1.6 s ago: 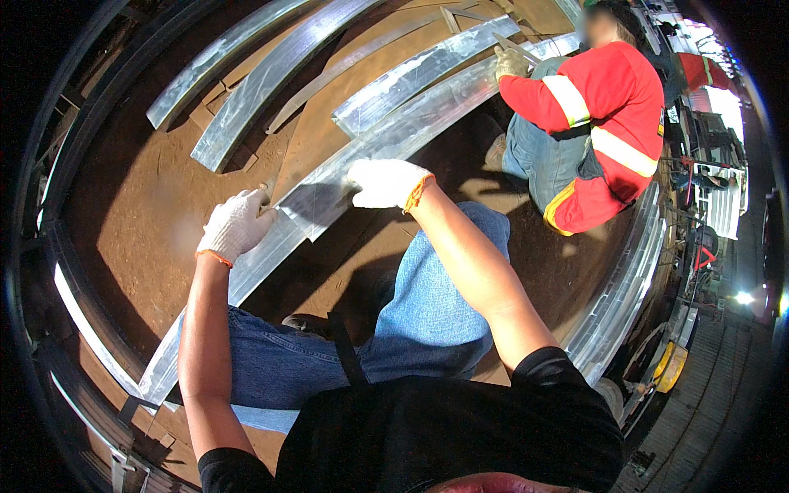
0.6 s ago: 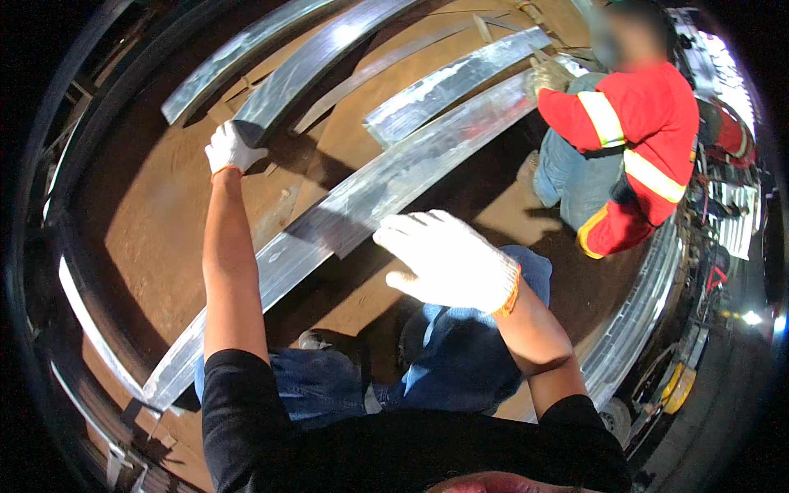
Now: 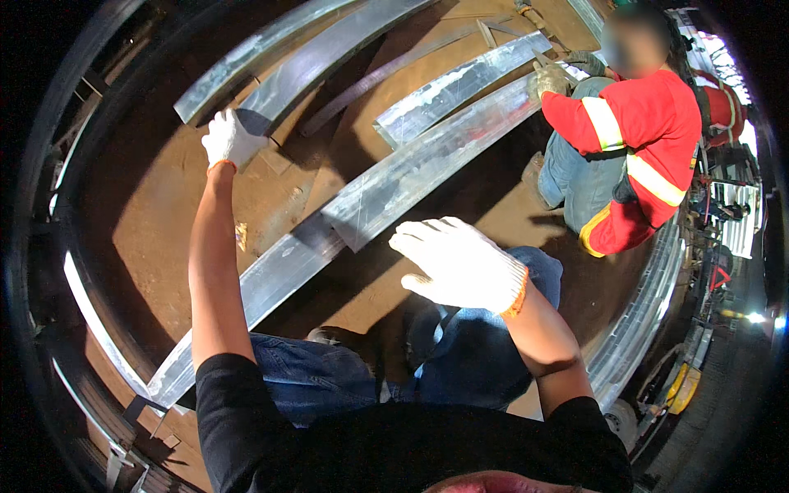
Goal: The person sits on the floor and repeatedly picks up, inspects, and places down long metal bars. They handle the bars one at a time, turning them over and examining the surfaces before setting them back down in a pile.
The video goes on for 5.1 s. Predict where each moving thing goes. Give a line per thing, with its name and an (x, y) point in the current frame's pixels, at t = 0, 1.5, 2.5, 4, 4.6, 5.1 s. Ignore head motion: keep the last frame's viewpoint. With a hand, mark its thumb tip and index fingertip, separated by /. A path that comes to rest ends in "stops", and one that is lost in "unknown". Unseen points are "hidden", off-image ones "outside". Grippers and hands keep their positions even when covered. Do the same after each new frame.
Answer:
long galvanized metal bar: (318, 57) (319, 83) (303, 103) (463, 122) (447, 137) (445, 137)
left hand: (262, 141)/(232, 114) (241, 204)/(207, 174) (251, 191)/(247, 173) (379, 214)/(350, 156) (300, 252)/(276, 230) (306, 237)/(279, 227)
right hand: (408, 278)/(400, 240) (375, 264)/(367, 229) (346, 160)/(356, 152) (394, 158)/(415, 138) (374, 207)/(378, 189) (378, 215)/(383, 193)

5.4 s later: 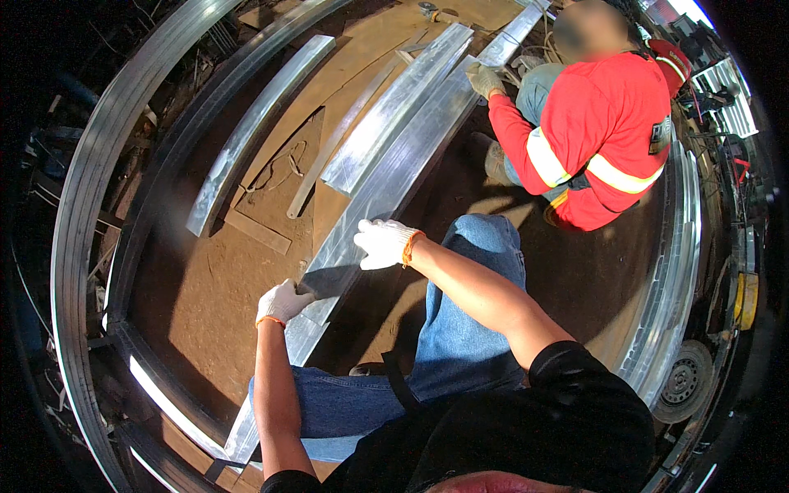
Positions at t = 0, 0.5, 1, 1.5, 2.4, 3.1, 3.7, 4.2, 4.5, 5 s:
long galvanized metal bar: (390, 180) (391, 180) (388, 186) (376, 196) (362, 220) (359, 225) (371, 209) (364, 207) (378, 189) (378, 191)
left hand: (315, 297)/(297, 293) (314, 298)/(296, 293) (314, 296)/(294, 291) (321, 293)/(301, 287) (283, 265)/(281, 273) (294, 325)/(282, 325) (308, 316)/(291, 308) (305, 315)/(292, 313) (293, 320)/(278, 310) (301, 307)/(281, 291)
right hand: (365, 264)/(366, 244) (366, 267)/(368, 246) (366, 269)/(368, 247) (369, 271)/(369, 250) (349, 257)/(350, 241) (278, 282)/(291, 271) (331, 267)/(310, 251) (336, 281)/(321, 259) (336, 275)/(328, 260) (335, 272)/(331, 256)

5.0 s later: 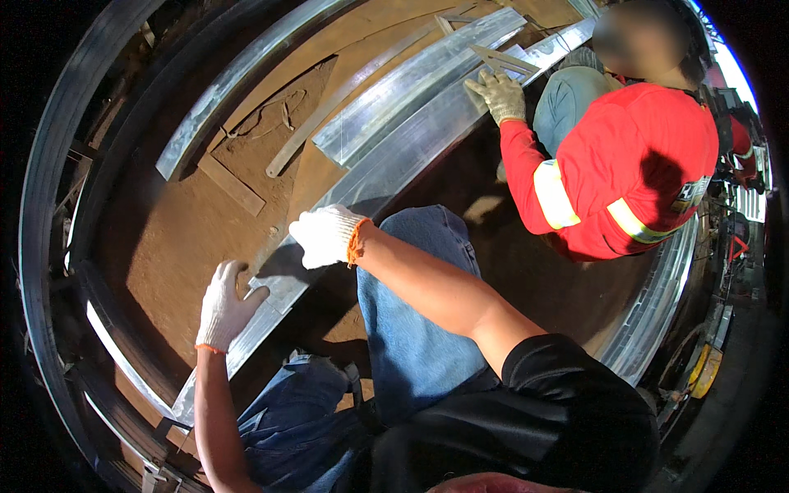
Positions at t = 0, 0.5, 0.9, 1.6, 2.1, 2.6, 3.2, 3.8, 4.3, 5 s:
long galvanized metal bar: (376, 176) (394, 159) (397, 157) (404, 156) (401, 158) (395, 166) (400, 160) stops
left hand: (262, 291)/(243, 267) (313, 276)/(284, 225) (313, 269)/(285, 232) (319, 259)/(298, 231) (321, 259)/(297, 230) (265, 327)/(240, 301) (263, 353)/(239, 319) (258, 352)/(238, 325) (258, 350)/(238, 320) (266, 329)/(248, 304)
right hand: (307, 257)/(305, 236) (320, 216)/(341, 197) (321, 210)/(337, 197) (318, 215)/(330, 199) (309, 223)/(318, 208) (315, 216)/(319, 209) (321, 214)/(324, 205) (321, 217)/(324, 207) (321, 219)/(322, 206) (326, 199)/(339, 190)

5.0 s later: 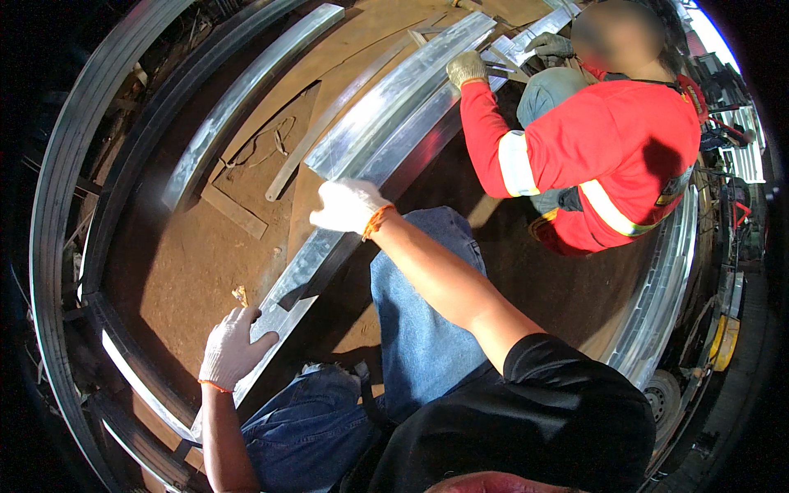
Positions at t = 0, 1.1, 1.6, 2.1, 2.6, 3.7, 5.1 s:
long galvanized metal bar: (385, 173) (388, 185) (382, 190) (396, 160) (403, 167) (397, 160) (394, 175)
left hand: (273, 338)/(256, 317) (311, 318)/(292, 282) (293, 326)/(277, 299) (273, 350)/(255, 328) (283, 333)/(269, 324) (272, 309)/(262, 303) (273, 356)/(256, 333)
right hand: (321, 215)/(332, 206) (411, 163)/(410, 165) (404, 157)/(443, 160) (348, 215)/(345, 192) (371, 195)/(359, 174) (369, 177)/(362, 162) (340, 213)/(353, 200)

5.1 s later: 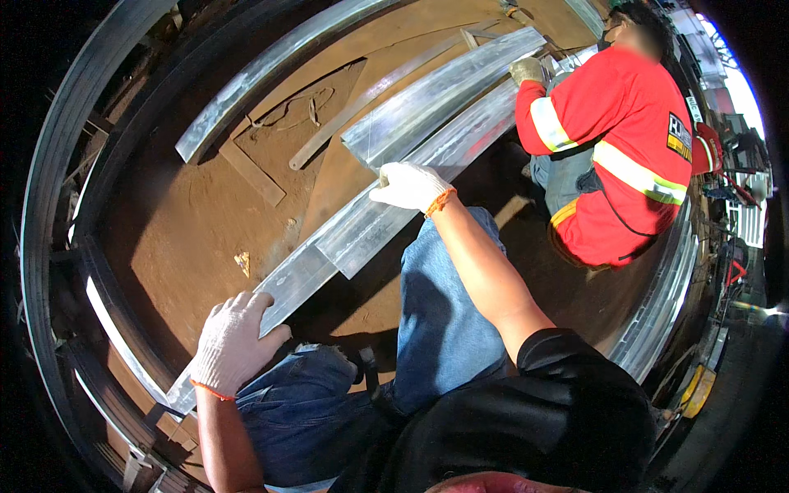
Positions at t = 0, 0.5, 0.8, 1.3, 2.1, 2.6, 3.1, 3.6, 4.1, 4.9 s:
long galvanized metal bar: (434, 166) (428, 169) (429, 167) (430, 167) (401, 172) (418, 163) (427, 158) (445, 147) (448, 149) (418, 163)
left hand: (284, 332)/(267, 304) (287, 355)/(267, 328) (286, 356)/(266, 329) (290, 354)/(268, 323) (330, 275)/(320, 253) (362, 259)/(354, 234) (364, 231)/(356, 204) (402, 242)/(369, 175) (429, 208)/(407, 146) (393, 223)/(375, 173)
right hand: (373, 193)/(386, 184) (359, 204)/(370, 192) (358, 204)/(369, 191) (357, 203)/(370, 193) (358, 244)/(376, 229) (386, 287)/(401, 267) (395, 323)/(415, 297) (394, 336)/(408, 303) (428, 292)/(443, 268) (412, 151)/(414, 149)

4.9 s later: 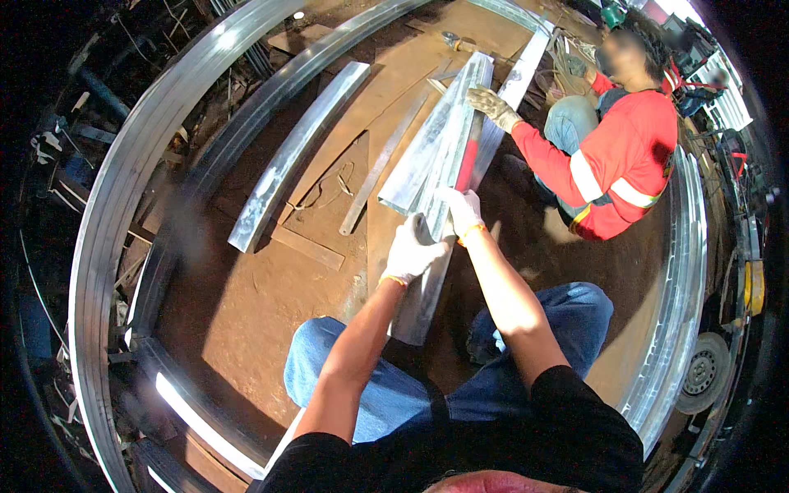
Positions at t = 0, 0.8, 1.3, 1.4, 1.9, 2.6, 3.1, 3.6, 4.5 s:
long galvanized metal bar: (444, 191) (360, 197) (381, 189) (398, 176) (414, 195) (437, 189) (440, 202) (440, 202) (428, 222)
left hand: (443, 241)/(413, 211) (291, 210)/(287, 179) (355, 224)/(335, 202) (367, 212)/(347, 191) (414, 202)/(398, 200) (442, 175)/(423, 178) (335, 234)/(319, 230) (405, 366)/(378, 357) (377, 308)/(360, 293)
right hand: (435, 185)/(435, 183) (402, 212)/(397, 186) (432, 283)/(408, 246) (433, 293)/(408, 260) (438, 273)/(408, 252) (440, 250)/(417, 239) (410, 232)/(406, 225) (374, 307)/(366, 302) (399, 288)/(396, 278)

